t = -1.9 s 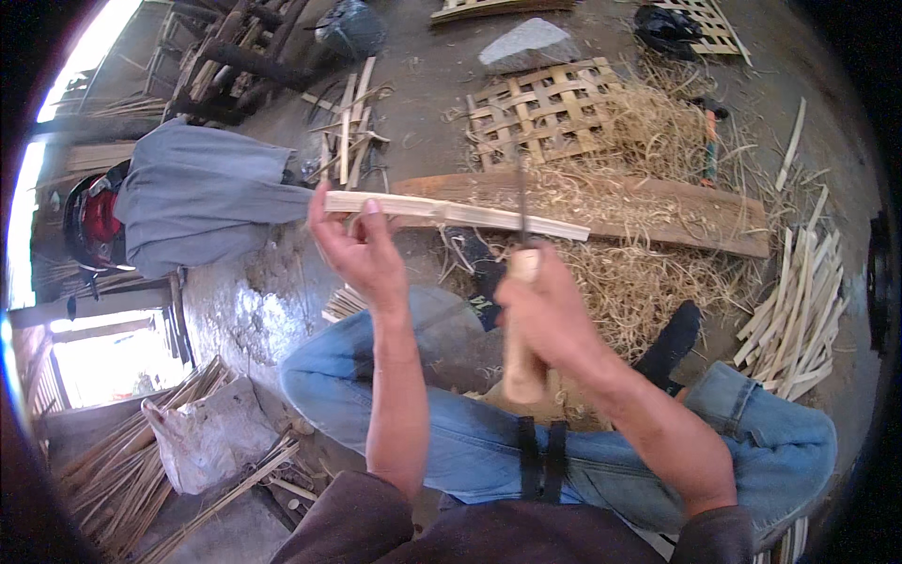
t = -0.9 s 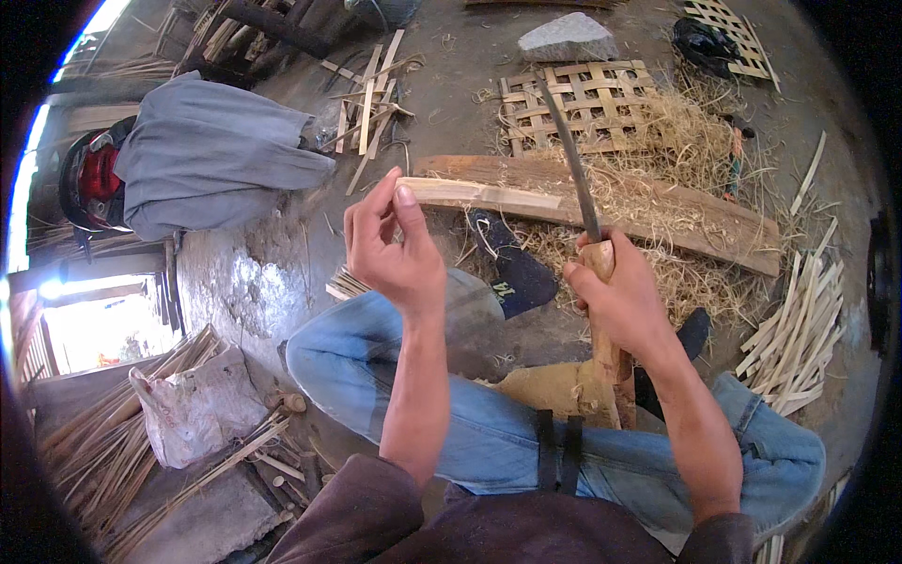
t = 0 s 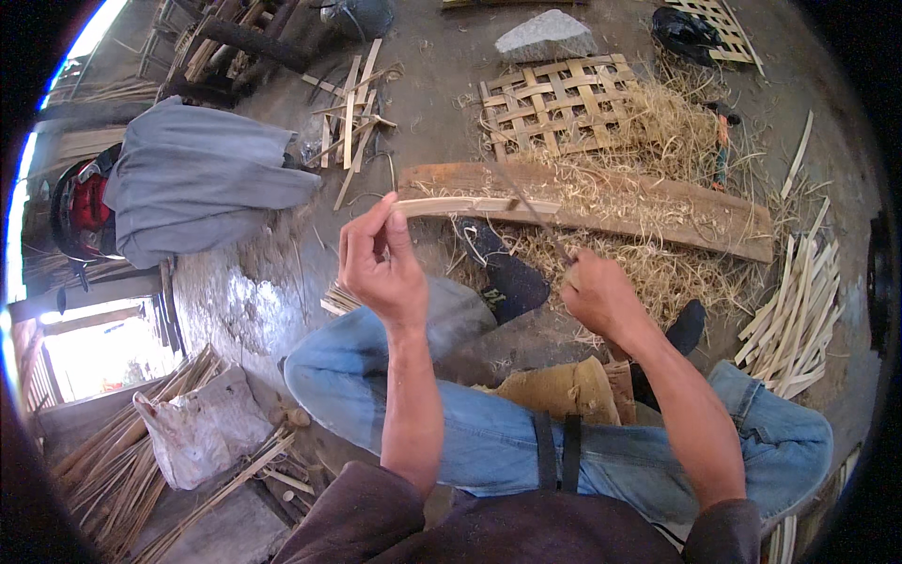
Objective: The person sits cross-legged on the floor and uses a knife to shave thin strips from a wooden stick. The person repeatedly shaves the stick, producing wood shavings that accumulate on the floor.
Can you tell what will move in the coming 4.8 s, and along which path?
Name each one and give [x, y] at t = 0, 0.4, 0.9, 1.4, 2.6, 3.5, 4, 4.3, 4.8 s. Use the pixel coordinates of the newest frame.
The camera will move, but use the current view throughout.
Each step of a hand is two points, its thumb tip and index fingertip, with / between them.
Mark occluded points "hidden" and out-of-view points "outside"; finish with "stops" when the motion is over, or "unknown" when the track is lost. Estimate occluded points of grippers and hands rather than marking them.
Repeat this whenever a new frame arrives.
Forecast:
wooden-handled knife: [552, 237] [513, 256] [509, 268] [503, 277] [503, 276] [477, 281] [502, 265] [487, 276] [492, 268]
pale bamboo strip: [479, 206] [477, 210] [476, 210] [475, 213] [483, 221] [488, 216] [514, 216] [493, 219] [490, 219]
left hand: [398, 208]/[387, 196] [398, 217]/[382, 209] [400, 215]/[386, 207] [405, 214]/[384, 203] [410, 219]/[385, 207] [304, 223]/[375, 208] [352, 215]/[410, 216] [326, 212]/[384, 215] [360, 188]/[412, 196]
right hand: [565, 295]/[573, 277] [538, 321]/[547, 293] [548, 322]/[555, 292] [516, 338]/[531, 303] [513, 333]/[522, 306] [493, 331]/[507, 309] [516, 314]/[529, 291] [504, 329]/[518, 304] [509, 326]/[523, 300]

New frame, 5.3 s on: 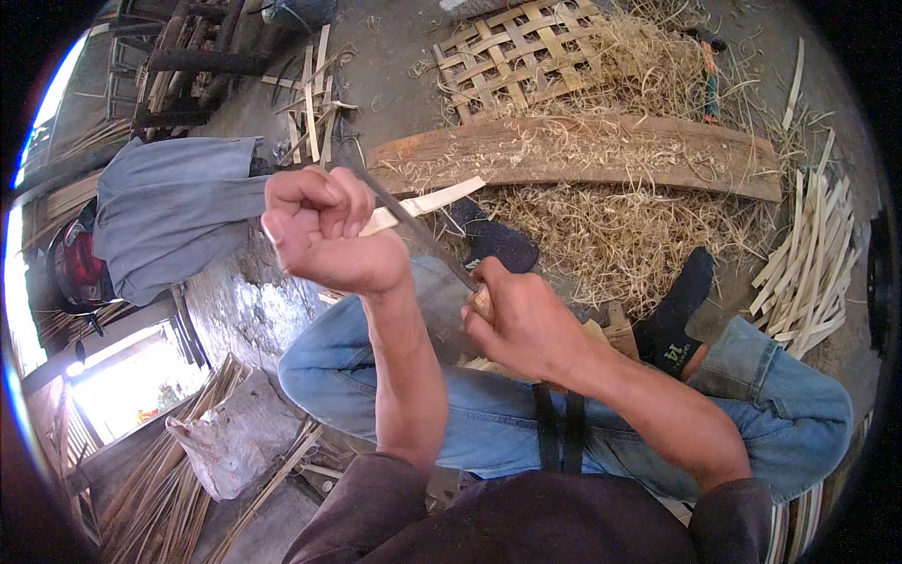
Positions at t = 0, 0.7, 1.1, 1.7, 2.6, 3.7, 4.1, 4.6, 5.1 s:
wooden-handled knife: [444, 257] [437, 258] [445, 252] [452, 238] [448, 228] [465, 222] [453, 234] [466, 228] [465, 233]
pale bamboo strip: [417, 206] [421, 198] [415, 199] [435, 190] [448, 176] [460, 180] [454, 174] [427, 180] [398, 193]
left hand: [245, 220]/[323, 201] [249, 244]/[325, 209] [252, 250]/[326, 212] [251, 215]/[320, 195] [258, 186]/[346, 166] [279, 176]/[356, 164] [262, 210]/[349, 182] [239, 241]/[314, 204] [287, 169]/[296, 147]
right hand: [473, 314]/[492, 291] [470, 310]/[481, 275] [481, 300]/[492, 271] [477, 293]/[489, 259] [472, 290]/[483, 257] [486, 279]/[502, 254] [474, 290]/[483, 254] [480, 280]/[494, 252] [485, 287]/[505, 270]

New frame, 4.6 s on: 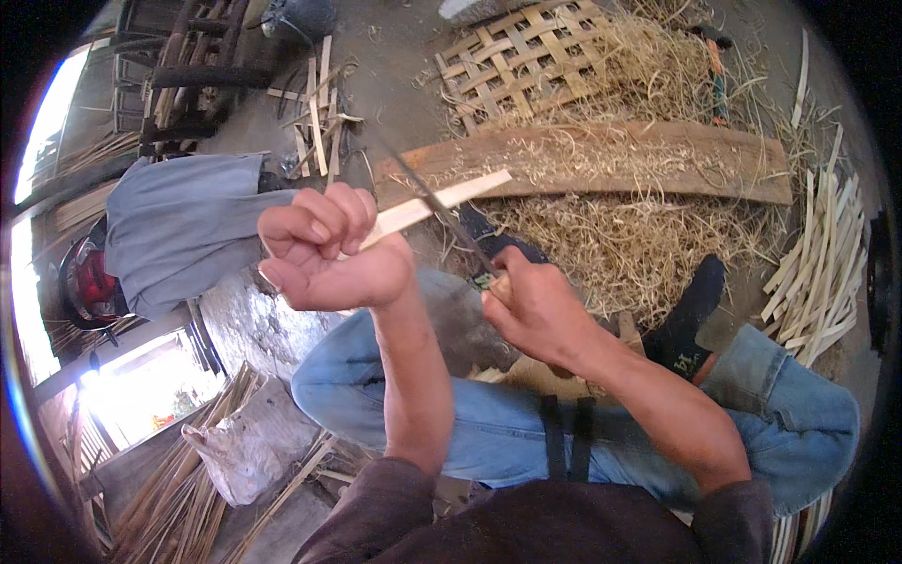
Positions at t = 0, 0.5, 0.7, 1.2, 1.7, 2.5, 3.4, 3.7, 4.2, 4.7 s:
wooden-handled knife: [471, 244] [469, 248] [456, 257] [431, 300] [428, 296] [439, 294] [434, 294] [450, 281] [491, 233] [519, 227]
pale bamboo strip: [426, 206] [396, 220] [400, 224] [404, 222] [407, 230] [408, 232] [407, 227] [407, 225] [397, 225] [392, 231]
left hand: [241, 277]/[313, 235] [283, 204]/[292, 176] [224, 311]/[281, 244] [229, 336]/[282, 266] [231, 331]/[283, 265] [233, 335]/[283, 272] [233, 328]/[277, 277] [228, 325]/[272, 273] [226, 317]/[277, 268] [254, 264]/[291, 228]
right hand: [486, 296]/[500, 267] [492, 302]/[512, 283] [478, 320]/[497, 296] [459, 356]/[470, 326] [465, 343]/[479, 318] [474, 337]/[486, 310] [467, 339]/[480, 314] [479, 329]/[490, 299] [505, 275]/[515, 260] [532, 261]/[548, 246]

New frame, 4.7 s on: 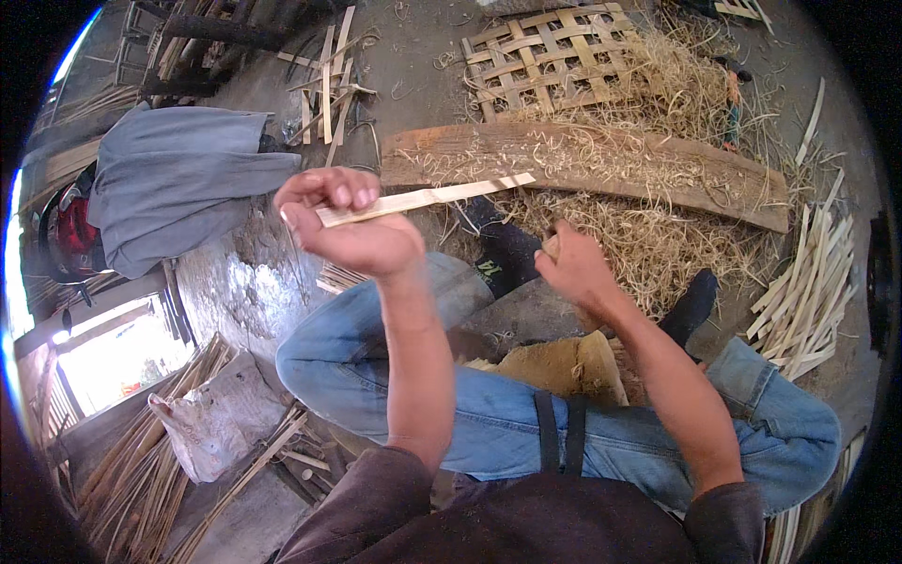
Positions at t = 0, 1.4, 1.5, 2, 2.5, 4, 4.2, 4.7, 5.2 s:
wooden-handled knife: [536, 217] [550, 219] [554, 217] [560, 225] stops
pale bamboo strip: [427, 196] [451, 181] [458, 180] [493, 205] [629, 176] hidden hidden hidden hidden
left hand: [269, 211]/[315, 179] [336, 202]/[343, 194] [323, 198]/[333, 193] [308, 180]/[305, 180] [415, 140]/[423, 119] [726, 315]/[726, 258] [740, 440]/[765, 358] [738, 412]/[754, 335] [717, 345]/[726, 253]
right hand: [542, 253]/[557, 240] [552, 250]/[563, 240] [560, 246]/[572, 235] [616, 183]/[592, 194] [753, 220]/[747, 203] [622, 139]/[622, 142] [646, 140]/[646, 143] [631, 160]/[627, 150] [621, 168]/[617, 157]

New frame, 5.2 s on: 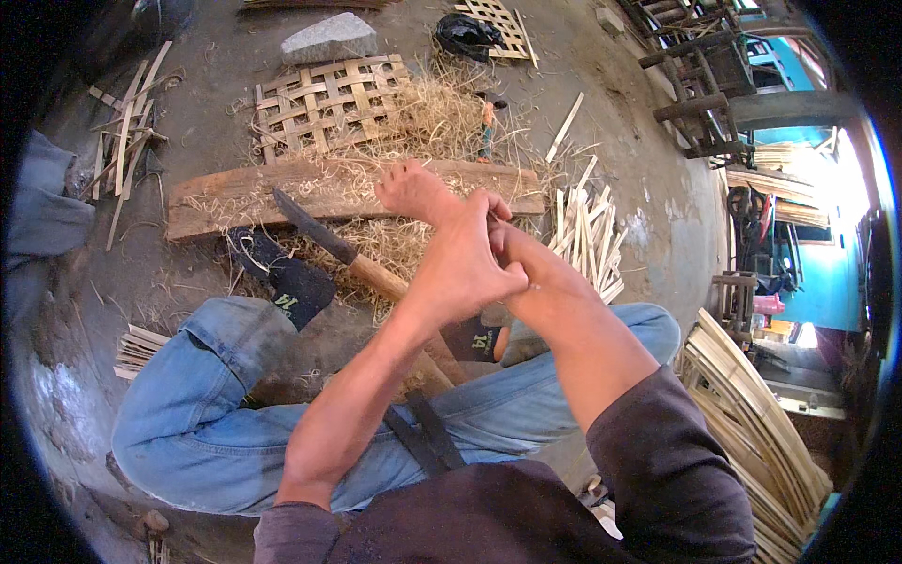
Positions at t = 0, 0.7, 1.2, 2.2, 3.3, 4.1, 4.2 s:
left hand: [527, 277]/[510, 217] [535, 288]/[527, 219] [548, 301]/[532, 222] [558, 324]/[558, 237] [564, 315]/[556, 229] [553, 315]/[543, 228] [550, 308]/[538, 225]
right hand: [396, 194]/[393, 185] [410, 200]/[412, 193] [402, 190]/[404, 185] [390, 215]/[394, 211] [412, 214]/[415, 208] [408, 222]/[412, 215] [412, 224]/[416, 217]

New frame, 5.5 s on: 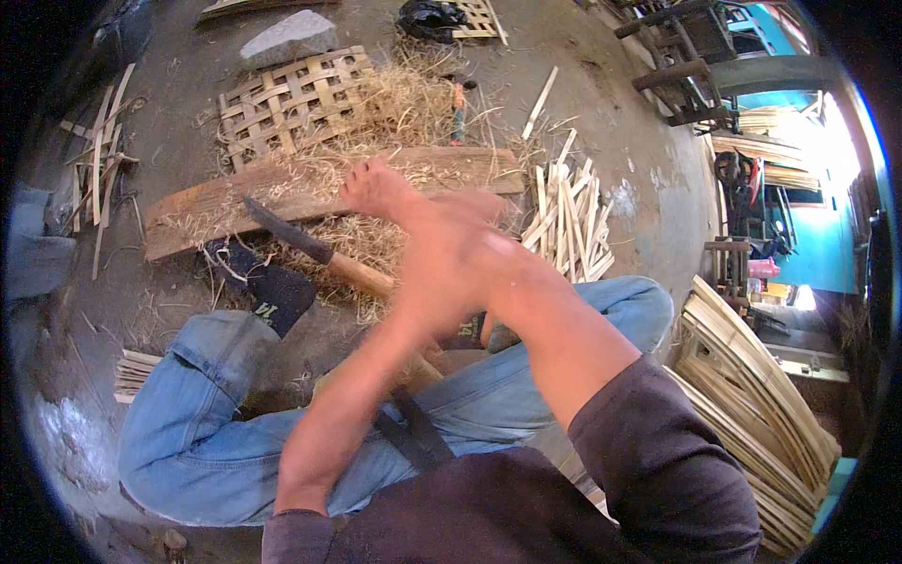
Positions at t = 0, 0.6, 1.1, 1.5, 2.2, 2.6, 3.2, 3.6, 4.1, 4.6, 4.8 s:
wooden-handled knife: [318, 251] [318, 251] [327, 249] [341, 248] [338, 232] [349, 243] [329, 261] [316, 259] [320, 262] [323, 257] [308, 258]
pale bamboo strip: hidden hidden hidden hidden [46, 315] [185, 217] [197, 229] [199, 217] [210, 219] [208, 215] [210, 211]
left hand: [488, 255]/[490, 212] [412, 244]/[413, 226] [66, 343]/[67, 332] [203, 337]/[202, 336] [39, 326]/[37, 319] [203, 221]/[199, 217] [213, 212]/[204, 202] [152, 214]/[158, 188] [143, 243]/[155, 197] [120, 234]/[151, 192] [122, 232]/[150, 206]
right hand: [352, 203]/[349, 194] [342, 245]/[338, 231] [363, 281]/[361, 254] [365, 299]/[364, 271] [359, 284]/[354, 251] [362, 287]/[367, 252] [350, 300]/[350, 263] [338, 299]/[342, 273] [325, 307]/[337, 284] [340, 291]/[343, 268] [320, 289]/[327, 269]

